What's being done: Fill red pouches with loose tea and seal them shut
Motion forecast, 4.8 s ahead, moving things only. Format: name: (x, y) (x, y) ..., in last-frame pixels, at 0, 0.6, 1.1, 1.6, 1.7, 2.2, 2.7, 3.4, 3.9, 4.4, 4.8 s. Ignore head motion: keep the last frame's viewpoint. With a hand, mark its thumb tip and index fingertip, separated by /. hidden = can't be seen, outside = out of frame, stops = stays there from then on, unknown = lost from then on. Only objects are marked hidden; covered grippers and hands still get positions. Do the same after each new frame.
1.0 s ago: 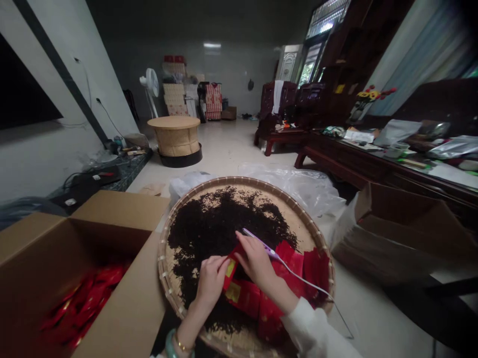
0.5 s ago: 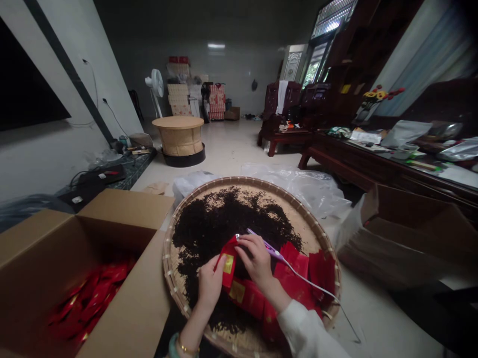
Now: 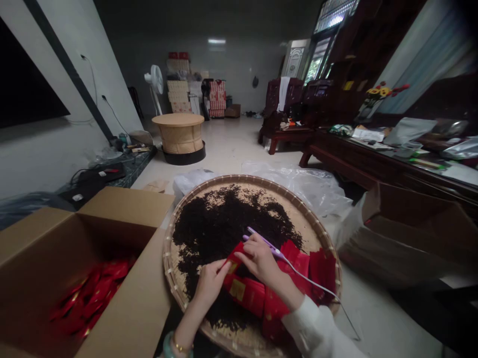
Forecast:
red foil pouch with gold label: (232, 264) (232, 266) (227, 269) (229, 265) (228, 265) (206, 254) (200, 252) (210, 247) (216, 244) (211, 247) (211, 255)
handful of dark tea leaves: hidden hidden hidden hidden hidden hidden hidden (237, 230) (226, 228) hidden hidden
left hand: (228, 262)/(235, 262) (225, 258)/(232, 256) (214, 251)/(223, 252) (220, 273)/(231, 250) (219, 272)/(229, 251) (211, 257)/(205, 242) (206, 254)/(199, 240) (214, 250)/(208, 236) (219, 249)/(215, 234) (217, 246)/(208, 233) (217, 254)/(207, 238)
right hand: (235, 252)/(242, 264) (233, 266)/(230, 269) (236, 266)/(224, 271) (226, 255)/(219, 265) (225, 254)/(218, 267) (218, 239)/(226, 211) (205, 246)/(204, 239) (243, 216)/(238, 221) (238, 208)/(223, 214) (239, 215)/(229, 220) (214, 262)/(215, 236)

